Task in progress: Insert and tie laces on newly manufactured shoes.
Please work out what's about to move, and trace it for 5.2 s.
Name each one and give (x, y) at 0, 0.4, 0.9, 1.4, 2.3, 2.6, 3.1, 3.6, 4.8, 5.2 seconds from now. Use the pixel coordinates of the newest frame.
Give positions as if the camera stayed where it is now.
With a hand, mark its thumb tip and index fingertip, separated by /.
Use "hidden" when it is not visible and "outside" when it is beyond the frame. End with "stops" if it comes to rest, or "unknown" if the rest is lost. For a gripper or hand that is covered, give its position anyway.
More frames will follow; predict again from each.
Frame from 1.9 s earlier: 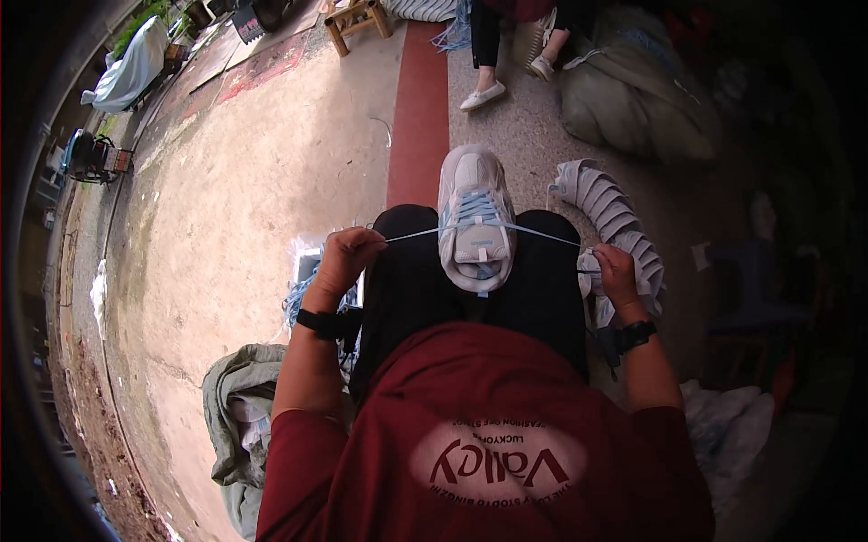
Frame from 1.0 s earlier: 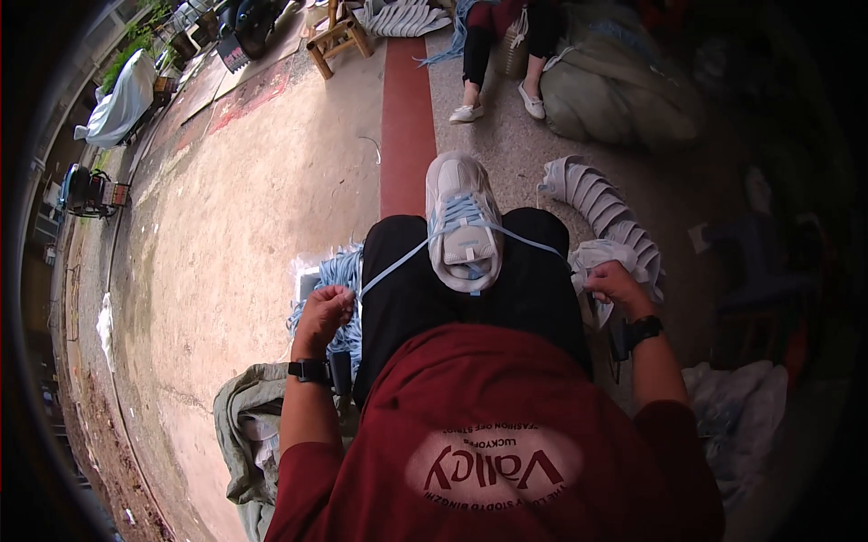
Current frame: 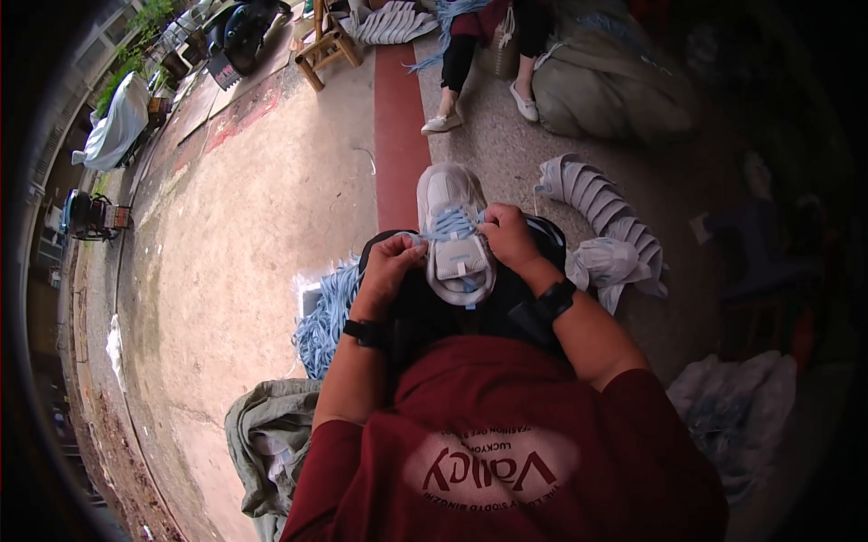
white sneaker upper: (454, 232) (453, 232) (456, 219) (452, 232) (452, 226) (455, 220) (451, 213) (452, 216) (457, 225) (456, 228)
left hand: (421, 247)/(417, 251) (419, 247)/(415, 254) (468, 243)/(463, 240) (416, 264)/(411, 262) (432, 235)/(433, 241) (436, 236)/(436, 243) (434, 250)/(428, 252) (422, 251)/(424, 251) (462, 250)/(449, 250) (443, 256)/(439, 253)
right hand: (477, 226)/(488, 227) (474, 226)/(482, 230) (481, 233)/(481, 230) (480, 238)/(485, 237) (451, 250)/(452, 245) (451, 247)/(454, 241) (443, 247)/(445, 247) (429, 253)/(430, 249) (554, 218)/(553, 230) (554, 225)/(553, 234)

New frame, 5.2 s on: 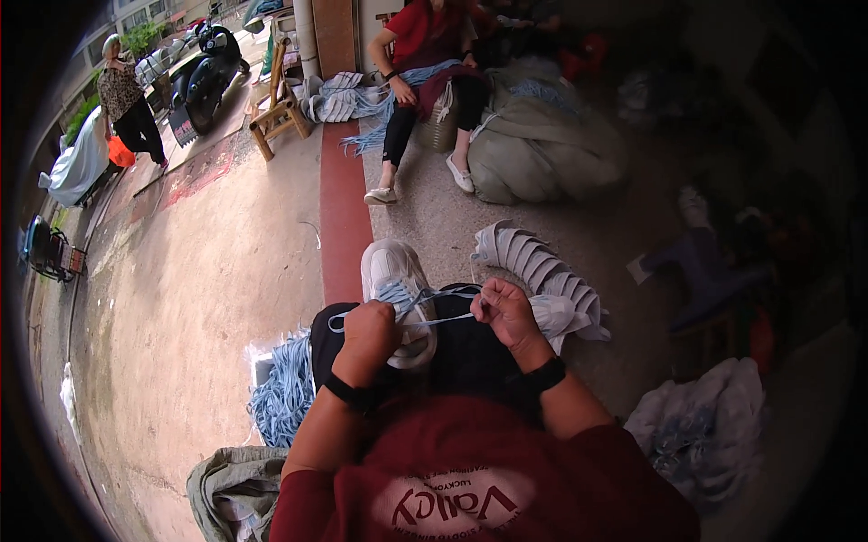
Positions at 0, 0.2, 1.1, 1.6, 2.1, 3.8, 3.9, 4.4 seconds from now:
left hand: (389, 324)/(384, 322) (326, 333)/(322, 332) (303, 361)/(303, 359) (280, 369)/(279, 370) (279, 374)/(278, 374) (247, 402)/(244, 404) (247, 403)/(244, 406) (286, 375)/(287, 369)
right hand: (487, 289)/(488, 297) (521, 279)/(522, 285) (507, 302)/(509, 302) (519, 304)/(521, 304) (547, 302)/(550, 302) (599, 291)/(602, 292) (604, 291)/(607, 292) (503, 305)/(496, 296)

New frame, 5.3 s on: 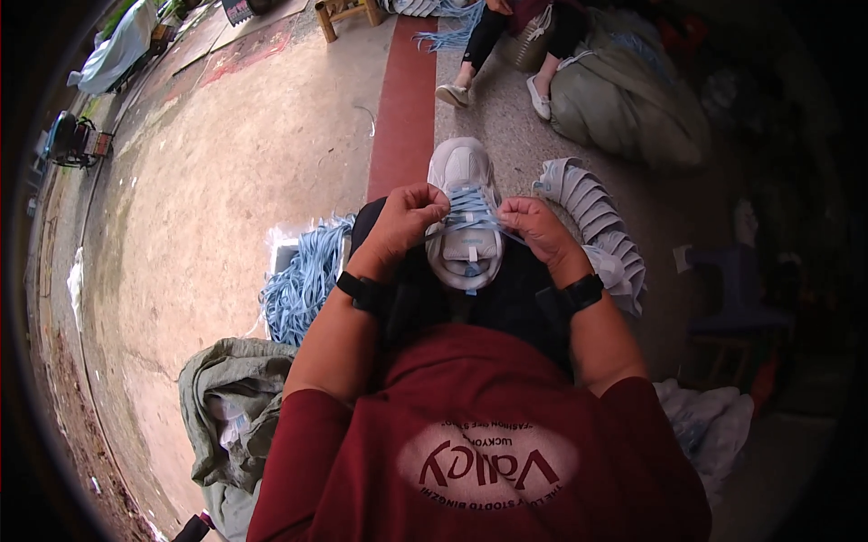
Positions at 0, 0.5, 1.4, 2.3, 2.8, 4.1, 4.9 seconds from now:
light blue shoelace: (468, 210) (471, 212) (470, 211) (453, 208) (451, 205) (440, 224) (451, 216)
left hand: (446, 206)/(445, 207) (445, 214)/(434, 214) (452, 217)/(443, 220) (329, 238)/(328, 249) (356, 223)/(347, 221) (321, 267)/(320, 265) (276, 333)/(273, 338)
right hand: (501, 217)/(500, 218) (514, 222)/(510, 225) (567, 231)/(575, 226) (542, 243)/(547, 246) (542, 277)/(553, 269) (601, 313)/(598, 312) (572, 301)/(578, 303)

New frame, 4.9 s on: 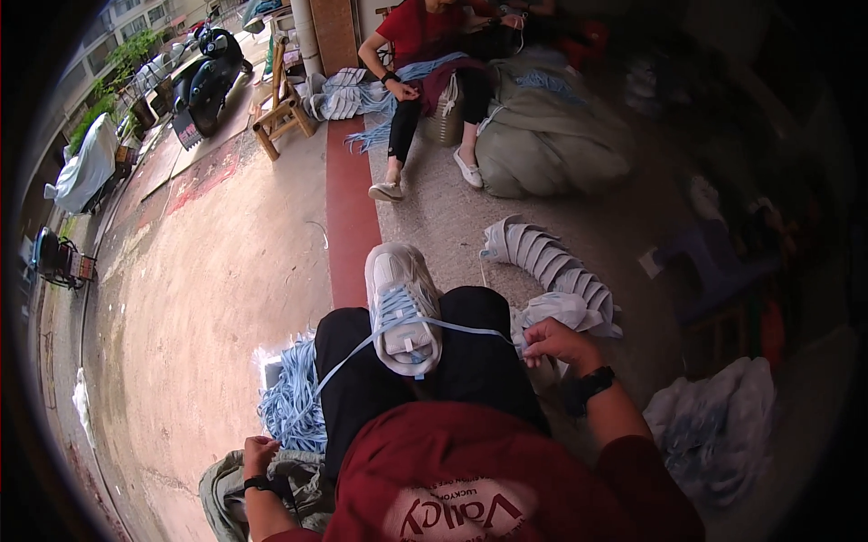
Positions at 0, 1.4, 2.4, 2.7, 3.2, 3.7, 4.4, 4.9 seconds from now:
left hand: (277, 439)/(276, 444) (374, 326)/(369, 331) (409, 328)/(405, 328) (366, 345)/(364, 354) (382, 320)/(386, 323) (387, 323)/(387, 329) (384, 333)/(384, 328) (377, 333)/(379, 328)
right hand: (526, 356)/(533, 355) (427, 305)/(439, 308) (433, 315)/(434, 313) (405, 330)/(405, 325) (406, 329)/(400, 325) (401, 335)/(397, 333) (394, 332)/(395, 330) (392, 337)/(395, 339)

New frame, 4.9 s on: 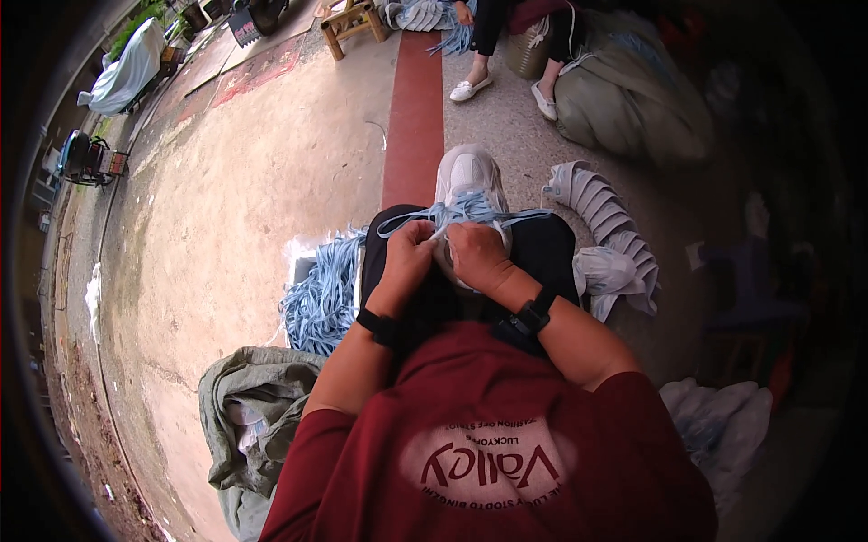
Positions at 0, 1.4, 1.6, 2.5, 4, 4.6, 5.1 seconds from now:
left hand: (434, 238)/(437, 233) (321, 289)/(319, 290) (323, 296)/(320, 296) (485, 253)/(474, 255) (417, 238)/(412, 245) (446, 230)/(444, 226) (457, 242)/(457, 238)
right hand: (453, 244)/(455, 247) (627, 257)/(629, 255) (631, 255)/(633, 253) (506, 224)/(510, 230) (467, 255)/(464, 247) (459, 248)/(467, 237) (466, 241)/(461, 234)

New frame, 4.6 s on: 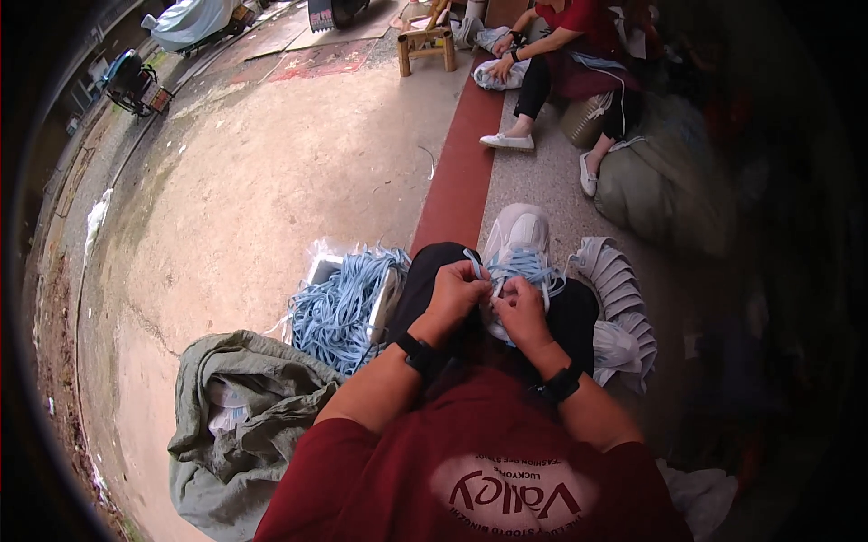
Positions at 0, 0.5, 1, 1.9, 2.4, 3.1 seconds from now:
white sneaker upper: (517, 264) (515, 263) (516, 264) (516, 274) (558, 263) (530, 280)
light blue shoelace: (522, 267) (519, 271) (518, 271) (522, 276) (564, 253) (534, 267)
left hand: (489, 284)/(489, 279) (496, 296)/(496, 293) (486, 290)/(484, 279) (497, 292)/(499, 269) (483, 291)/(487, 284) (463, 285)/(460, 284)
right hand: (495, 302)/(504, 294) (501, 297)/(499, 289) (493, 293)/(498, 289) (506, 342)/(505, 332) (558, 307)/(568, 294) (521, 344)/(522, 331)

